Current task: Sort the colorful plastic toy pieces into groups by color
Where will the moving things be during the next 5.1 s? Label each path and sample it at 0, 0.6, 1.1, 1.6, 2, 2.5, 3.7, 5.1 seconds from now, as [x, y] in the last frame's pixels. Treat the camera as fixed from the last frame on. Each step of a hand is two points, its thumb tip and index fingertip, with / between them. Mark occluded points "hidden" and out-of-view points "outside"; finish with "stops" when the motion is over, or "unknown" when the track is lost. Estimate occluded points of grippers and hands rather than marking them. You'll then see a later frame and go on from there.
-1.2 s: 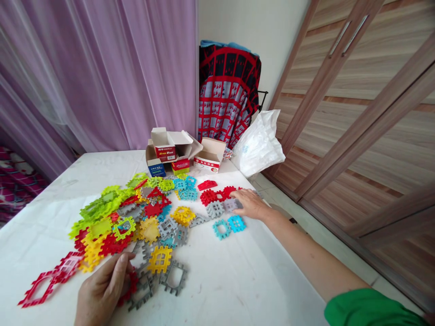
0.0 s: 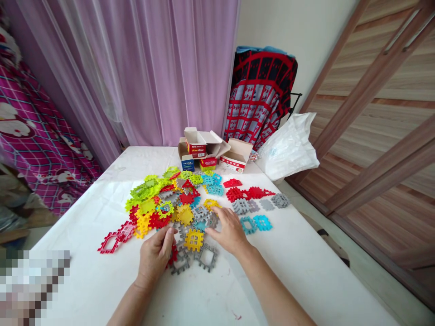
gray window tile: [200, 214] [196, 243] [204, 251] [244, 204] stops
left hand: [173, 231]/[176, 235] [190, 237]/[190, 242] [195, 242]/[196, 248] [185, 233]/[186, 237] [178, 230]/[180, 234] [158, 222]/[162, 230] [169, 199]/[167, 192] [161, 249]/[164, 235]
right hand: [209, 228]/[210, 210] [197, 252]/[193, 228] [212, 261]/[204, 239] [254, 209]/[245, 196] [249, 209]/[241, 196] [236, 208]/[231, 203] [214, 225]/[209, 223] [189, 234]/[186, 229]

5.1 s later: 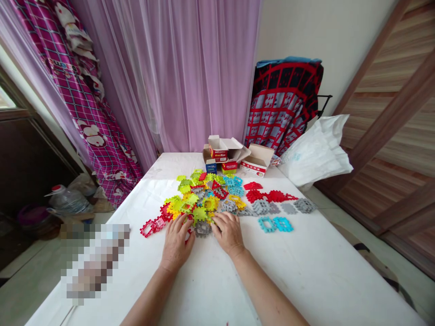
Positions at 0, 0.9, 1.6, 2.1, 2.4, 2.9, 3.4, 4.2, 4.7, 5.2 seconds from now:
green square frame tile: [200, 215] [224, 235] [252, 229] stops
lime square frame tile: hidden hidden hidden hidden hidden hidden hidden [216, 233] [223, 236] [266, 232]
left hand: [191, 231]/[194, 221] [221, 230]/[216, 240] [225, 233]/[224, 241] [225, 235]/[225, 243] [222, 233]/[222, 241] [171, 207]/[180, 213] [174, 209]/[183, 215] [213, 230]/[213, 226] [222, 237]/[218, 232] [222, 235]/[219, 231]
right hand: [213, 223]/[210, 220] [229, 252]/[230, 231] [251, 237]/[258, 230] [250, 236]/[258, 228] [251, 235]/[260, 228] [249, 232]/[245, 230] [212, 204]/[213, 201] [227, 238]/[220, 237] [226, 247]/[230, 236] [266, 241]/[274, 235]

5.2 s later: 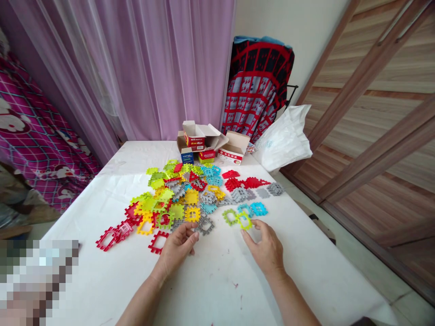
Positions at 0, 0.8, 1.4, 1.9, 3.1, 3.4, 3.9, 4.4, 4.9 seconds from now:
lime square frame tile: [245, 220] [295, 215] [284, 221] [255, 228] [251, 228] [253, 226] [253, 229] stops
left hand: [202, 233]/[198, 227] [202, 235]/[200, 232] [182, 220]/[183, 222] [184, 222]/[186, 223] unknown
right hand: [245, 229]/[252, 221] [294, 220]/[301, 219] [286, 227]/[291, 224] [256, 236]/[261, 232] [252, 238]/[258, 232] [253, 236]/[258, 231] [254, 235]/[258, 231] [254, 235]/[259, 232] [258, 232]/[260, 233]

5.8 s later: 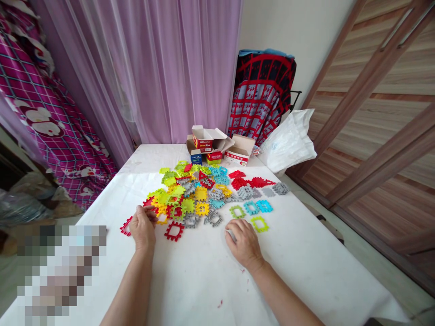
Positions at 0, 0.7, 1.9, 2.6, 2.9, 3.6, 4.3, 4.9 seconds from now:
yellow window tile: [202, 208] [201, 210] [218, 196] [205, 218] [205, 220] [203, 217] [205, 217] [217, 222]
left hand: [140, 204]/[153, 208] [144, 203]/[156, 208] [145, 203]/[157, 207] [195, 218]/[196, 217] [199, 217]/[196, 222] [197, 214]/[193, 223] [201, 217]/[197, 225] [199, 220]/[197, 226]
right hand: [229, 230]/[227, 230] [203, 217]/[201, 206] [223, 203]/[219, 201] [216, 218]/[212, 226] [214, 218]/[209, 224] [202, 228]/[208, 210] [204, 227]/[208, 210] [218, 232]/[224, 224]

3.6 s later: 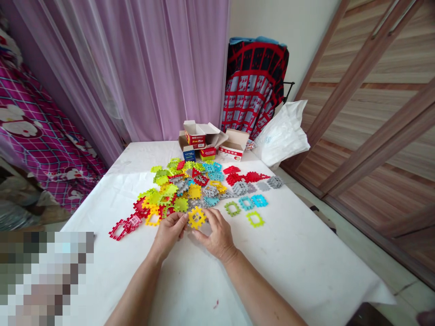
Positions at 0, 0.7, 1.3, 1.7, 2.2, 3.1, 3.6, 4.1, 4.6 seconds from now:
yellow window tile: [196, 217] [198, 217] [211, 221] [230, 224] [225, 228] [226, 228] [230, 231] [256, 236] [265, 237]
left hand: [190, 215]/[186, 224] [193, 217]/[190, 226] [192, 221]/[190, 227] [187, 223]/[187, 224] [195, 227]/[193, 230] [203, 228]/[203, 230] [206, 231]/[206, 224] [211, 230]/[213, 219] [208, 231]/[210, 220]
right hand: [195, 229]/[201, 210] [198, 227]/[201, 210] [212, 231]/[218, 223] [230, 234]/[236, 226] [227, 236]/[229, 230] [227, 234]/[230, 230] [231, 238]/[234, 231] [257, 244]/[261, 236] [266, 244]/[270, 237]

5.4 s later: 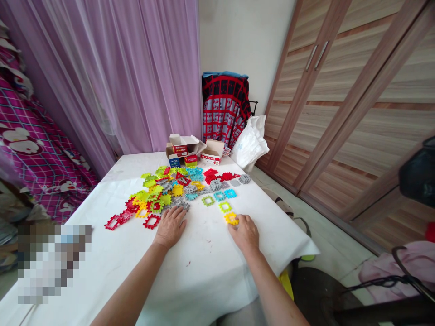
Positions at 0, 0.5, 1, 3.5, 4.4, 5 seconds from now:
yellow window tile: [231, 218] [234, 215] [230, 168] [219, 169] [212, 169] [212, 169]
left hand: [185, 220]/[187, 212] [185, 222]/[188, 214] [192, 208]/[197, 201] unknown
right hand: [233, 224]/[236, 220] [235, 218]/[238, 216] [229, 170]/[233, 170] [217, 168]/[222, 166] [218, 165]/[218, 168] [201, 183]/[196, 181]

